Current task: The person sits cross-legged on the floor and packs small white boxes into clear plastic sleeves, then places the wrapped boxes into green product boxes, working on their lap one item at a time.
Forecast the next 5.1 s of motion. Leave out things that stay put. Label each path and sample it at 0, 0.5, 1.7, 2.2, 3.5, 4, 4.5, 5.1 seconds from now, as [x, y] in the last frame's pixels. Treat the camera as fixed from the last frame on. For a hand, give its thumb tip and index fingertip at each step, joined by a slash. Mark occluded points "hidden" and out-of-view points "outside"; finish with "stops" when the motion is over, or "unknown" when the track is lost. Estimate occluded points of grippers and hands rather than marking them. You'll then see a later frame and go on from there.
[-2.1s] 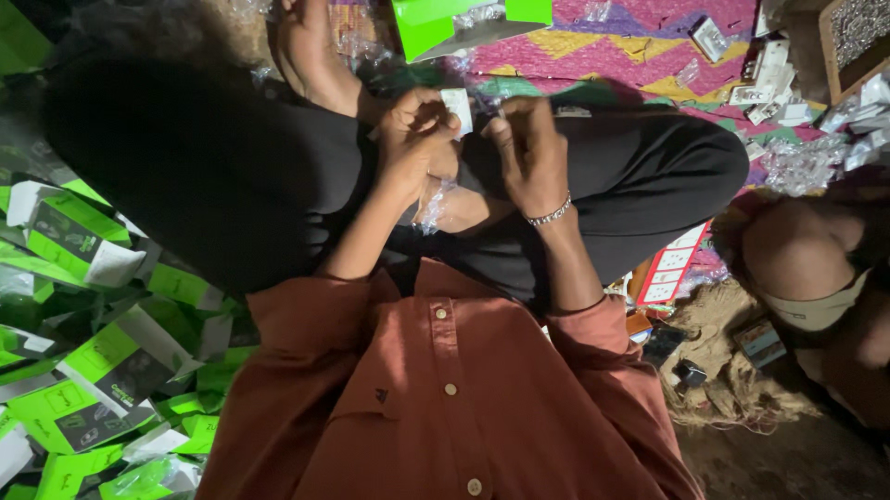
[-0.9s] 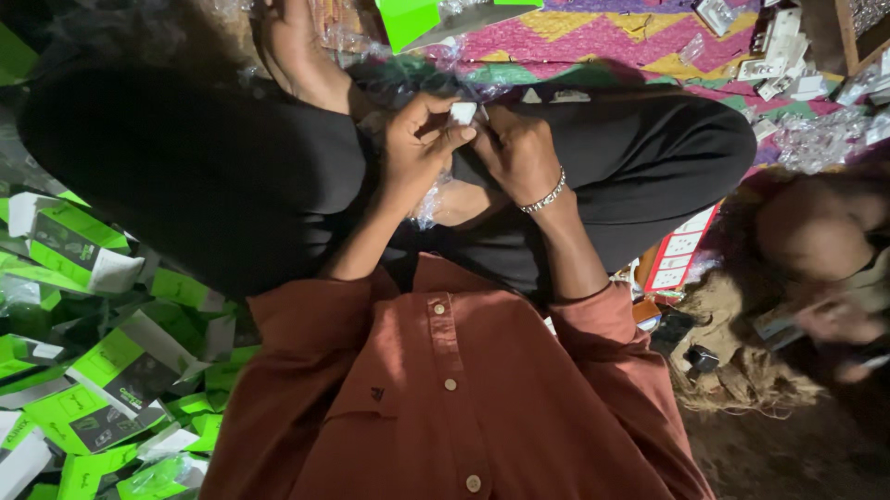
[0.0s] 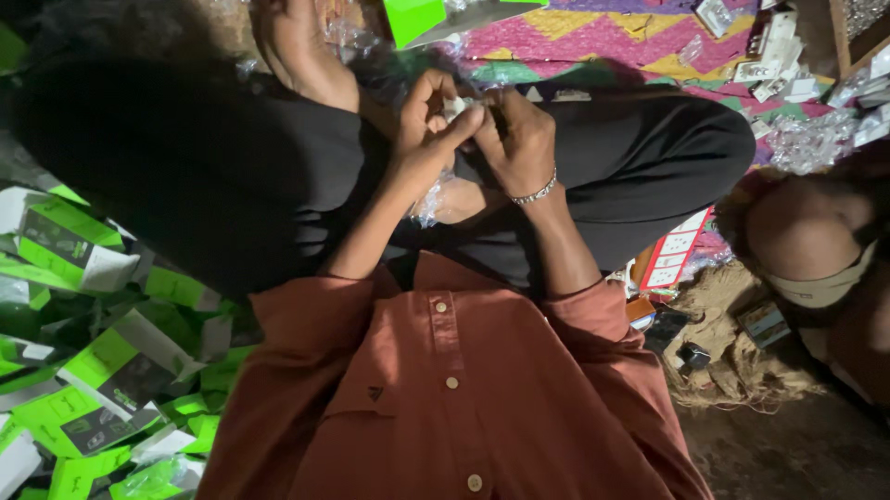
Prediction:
small white switch module: [458, 107] [478, 105] [455, 78] [458, 82] [522, 131] hidden hidden hidden
thin screwdriver: hidden [557, 71] [501, 98] hidden hidden hidden hidden hidden
clear plastic sleeve: [473, 103] [511, 76] [474, 101] [480, 105] hidden hidden hidden hidden
left hand: [471, 105]/[459, 95] [471, 110]/[471, 82] [448, 93]/[461, 71] [450, 89]/[458, 68] [499, 162]/[489, 90] [436, 119]/[448, 87] [483, 122]/[471, 88] [449, 116]/[448, 81]
right hand: [482, 108]/[491, 103] [536, 70]/[529, 80] [488, 109]/[480, 97] [501, 112]/[482, 87] [557, 105]/[566, 98] unknown

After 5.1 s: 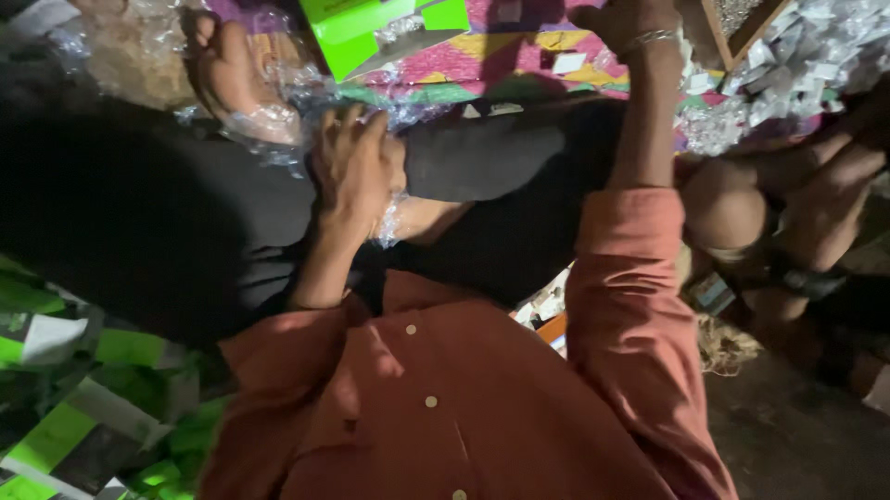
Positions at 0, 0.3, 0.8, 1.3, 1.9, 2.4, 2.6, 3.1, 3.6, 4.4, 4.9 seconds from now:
small white switch module: [567, 62] [540, 74] [411, 130] [387, 125] [373, 125] [390, 134] [391, 134] [394, 117] [383, 117] [382, 112] [371, 115]
thin screwdriver: hidden hidden [433, 115] hidden hidden [428, 135] [429, 132] [423, 121] [416, 111] [398, 122] [399, 133]
clear plastic sleeve: hidden hidden hidden hidden hidden hidden hidden [403, 105] [399, 110] [394, 101] [385, 110]
left hand: [396, 141]/[390, 108] [387, 138]/[394, 118] [416, 133]/[421, 102] [373, 109]/[386, 94] [358, 110]/[369, 101] [379, 125]/[389, 118] [378, 121]/[392, 113] [399, 123]/[395, 96] [369, 110]/[383, 87] [385, 120]/[375, 94] [371, 113]/[366, 86]
right hand: [556, 9]/[588, 0] [534, 89]/[540, 59] [422, 146]/[421, 141] [427, 137]/[430, 127] [406, 174]/[396, 159] [406, 152]/[403, 138] [406, 146]/[413, 144] [403, 134]/[422, 131] [403, 129]/[415, 126] [395, 139]/[404, 131] [394, 140]/[408, 141]

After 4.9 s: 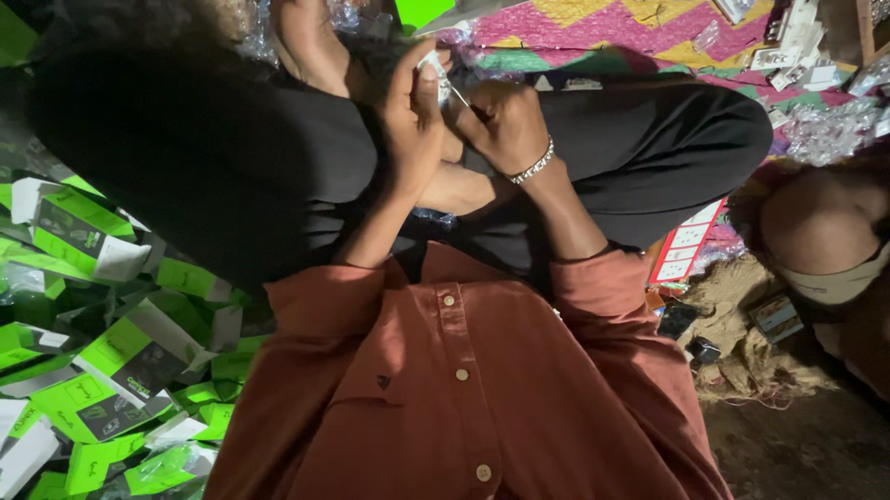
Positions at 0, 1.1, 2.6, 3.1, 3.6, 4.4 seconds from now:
small white switch module: [435, 76] [461, 91] hidden hidden hidden hidden
open green product box: [442, 8] [442, 8] [442, 8] outside outside outside
thin screwdriver: [462, 99] [539, 46] hidden hidden hidden hidden
clear plastic sleeve: [451, 72] [477, 81] [450, 91] hidden hidden hidden
left hand: [436, 74]/[435, 44] [451, 82]/[451, 54] [479, 58]/[471, 43] unknown
right hand: [456, 106]/[470, 108] [516, 40]/[513, 19] outside/[533, 0] outside outside [471, 98]/[470, 90]

